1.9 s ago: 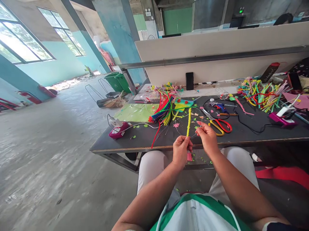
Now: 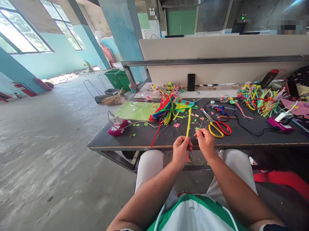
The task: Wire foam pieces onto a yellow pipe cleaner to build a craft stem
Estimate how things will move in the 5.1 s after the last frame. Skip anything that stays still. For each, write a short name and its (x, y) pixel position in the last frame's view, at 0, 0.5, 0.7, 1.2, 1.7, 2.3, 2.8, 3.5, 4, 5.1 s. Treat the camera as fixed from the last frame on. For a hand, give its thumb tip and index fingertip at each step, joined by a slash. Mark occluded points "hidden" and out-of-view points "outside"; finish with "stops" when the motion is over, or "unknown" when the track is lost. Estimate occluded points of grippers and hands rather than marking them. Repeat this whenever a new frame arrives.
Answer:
yellow pipe cleaner stem with thin wire loops: (189, 123) (193, 125) (193, 125) (189, 122) (188, 120) (189, 125) (188, 123) (215, 118) (202, 113) (189, 118)
left hand: (189, 138)/(189, 142) (192, 139)/(192, 143) (192, 139)/(192, 143) (191, 139)/(191, 137) (184, 118)/(181, 102) (185, 115)/(184, 115) (187, 113)/(185, 112) (183, 122)/(183, 120) (187, 131)/(187, 128) (187, 131)/(190, 132)
right hand: (198, 131)/(196, 133) (205, 127)/(203, 129) (206, 126)/(204, 123) (189, 136)/(189, 134) (192, 134)/(191, 133) (193, 134)/(192, 137) (192, 134)/(191, 136) (206, 133)/(206, 143) (199, 128)/(197, 128) (189, 135)/(189, 135)

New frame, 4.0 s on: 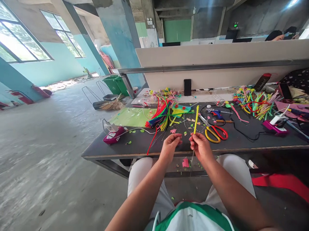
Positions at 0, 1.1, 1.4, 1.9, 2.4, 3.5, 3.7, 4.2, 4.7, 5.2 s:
yellow pipe cleaner stem with thin wire loops: (196, 120) (183, 125) (183, 125) (198, 119) (198, 118) (196, 119) (196, 119) (195, 120) (193, 119) (183, 124)
long yellow pipe cleaner: hidden hidden hidden hidden hidden (151, 82) (147, 81) (147, 84) (174, 139) (176, 133)
green pipe cleaner: hidden hidden hidden hidden hidden (142, 102) (140, 124) (169, 172) hidden hidden
left hand: (181, 138)/(182, 135) (181, 139)/(184, 139) (183, 140)/(186, 141) unknown
right hand: (193, 135)/(192, 135) (184, 143)/(184, 143) (184, 142)/(184, 143) (195, 135)/(195, 134) (197, 134)/(197, 134) (194, 135)/(194, 134) (195, 135)/(194, 134) (194, 135)/(194, 135) (193, 137)/(194, 137) (189, 141)/(190, 140)

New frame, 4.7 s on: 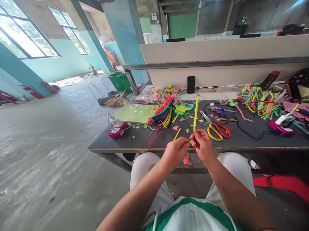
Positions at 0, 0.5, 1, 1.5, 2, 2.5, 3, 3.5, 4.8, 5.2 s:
yellow pipe cleaner stem with thin wire loops: (196, 116) (185, 121) (184, 122) (183, 124) (182, 124) (192, 119) (183, 124) (194, 118) (183, 124) (191, 121)
long yellow pipe cleaner: (177, 135) (178, 129) (177, 130) (176, 130) (176, 131) (173, 139) (156, 121) (156, 125) (157, 131) (175, 129)
left hand: (191, 145)/(192, 147) (190, 137)/(188, 140) (187, 137)/(187, 140) (186, 139)/(187, 142) (186, 140)/(187, 143) (182, 142)/(183, 143) (179, 127)/(180, 131) (173, 138)/(176, 134) (184, 134)/(183, 132) (190, 149)/(190, 148)
right hand: (195, 134)/(196, 134) (191, 137)/(192, 137) (190, 137)/(190, 136) (189, 137)/(189, 137) (189, 138)/(189, 138) (195, 134)/(195, 135) (190, 139)/(189, 140) (195, 136)/(196, 136) (189, 142)/(189, 143) (195, 137)/(195, 138)

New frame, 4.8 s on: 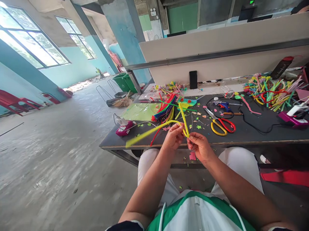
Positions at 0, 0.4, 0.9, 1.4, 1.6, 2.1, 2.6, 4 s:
yellow pipe cleaner stem with thin wire loops: (184, 119) (192, 116) (181, 113) (183, 124) (185, 131) (191, 118) (190, 117) (180, 127)
long yellow pipe cleaner: (158, 128) (176, 124) (180, 120) (182, 140) (180, 142) (197, 124) (198, 129) (189, 125)
left hand: (185, 129)/(185, 128) (192, 144)/(191, 143) (197, 129)/(199, 131) (182, 131)/(183, 130) (185, 129)/(183, 132) (189, 116)/(191, 115) (193, 136)/(193, 134) (185, 143)/(185, 145)
right hand: (190, 137)/(190, 138) (196, 132)/(196, 133) (192, 137)/(190, 139) (192, 136)/(190, 138) (189, 138)/(188, 140) (194, 134)/(195, 135) (194, 135)/(193, 136) (194, 123)/(190, 111)

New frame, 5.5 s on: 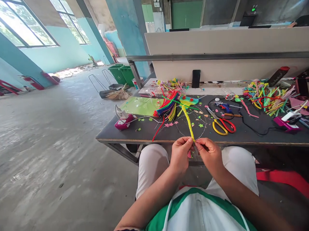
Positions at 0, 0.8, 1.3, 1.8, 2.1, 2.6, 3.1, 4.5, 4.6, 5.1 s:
yellow pipe cleaner stem with thin wire loops: (188, 121) (191, 119) (192, 118) (197, 119) (196, 119) (196, 120) (198, 121) (193, 124) (192, 123) (191, 109)
long yellow pipe cleaner: (189, 123) (205, 162) (216, 169) (208, 168) (212, 168) (202, 166) (198, 165) (199, 181) (198, 178) (193, 151)
left hand: (193, 139)/(193, 141) (194, 135)/(194, 137) (195, 134)/(194, 136) (196, 135)/(196, 136) (200, 139)/(201, 135) (196, 141)/(200, 140) (196, 141)/(199, 142) (195, 140)/(195, 142) (195, 140)/(195, 142) (186, 128)/(187, 130)
right hand: (197, 143)/(195, 144) (196, 138)/(196, 139) (196, 139)/(196, 139) (196, 137)/(195, 138) (199, 135)/(198, 137) (199, 136)/(200, 136) (200, 137)/(199, 138) (197, 140)/(198, 138) (196, 140)/(197, 137) (189, 129)/(187, 128)

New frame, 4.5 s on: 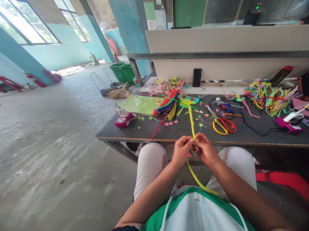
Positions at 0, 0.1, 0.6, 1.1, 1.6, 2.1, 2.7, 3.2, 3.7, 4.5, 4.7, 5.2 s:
yellow pipe cleaner stem with thin wire loops: (192, 123) (191, 122) (190, 108) (203, 114) (201, 118) (199, 119) (193, 119) (191, 119) (186, 121) (184, 124) (184, 123) (187, 121)
long yellow pipe cleaner: (197, 180) (196, 178) (191, 150) (192, 157) (194, 164) (194, 162) (194, 166) (191, 167) (189, 168) (191, 169) (193, 168) (194, 168)
left hand: (194, 139)/(194, 141) (194, 139)/(194, 141) (185, 127)/(186, 129) (194, 137)/(197, 134) (191, 136)/(192, 137) (191, 136)/(191, 137) (190, 138)/(191, 137) (178, 129)/(181, 127) (174, 129)/(177, 134) (171, 130)/(171, 128) (172, 129)/(172, 127) (186, 137)/(184, 133)
right hand: (195, 139)/(196, 138) (195, 139)/(195, 136) (187, 128)/(186, 127) (196, 132)/(194, 132) (195, 134)/(194, 134) (194, 134)/(193, 135) (191, 137)/(193, 134) (192, 135)/(193, 137) (190, 137)/(190, 138) (190, 139)/(190, 140) (191, 138)/(191, 139) (193, 137)/(193, 138)

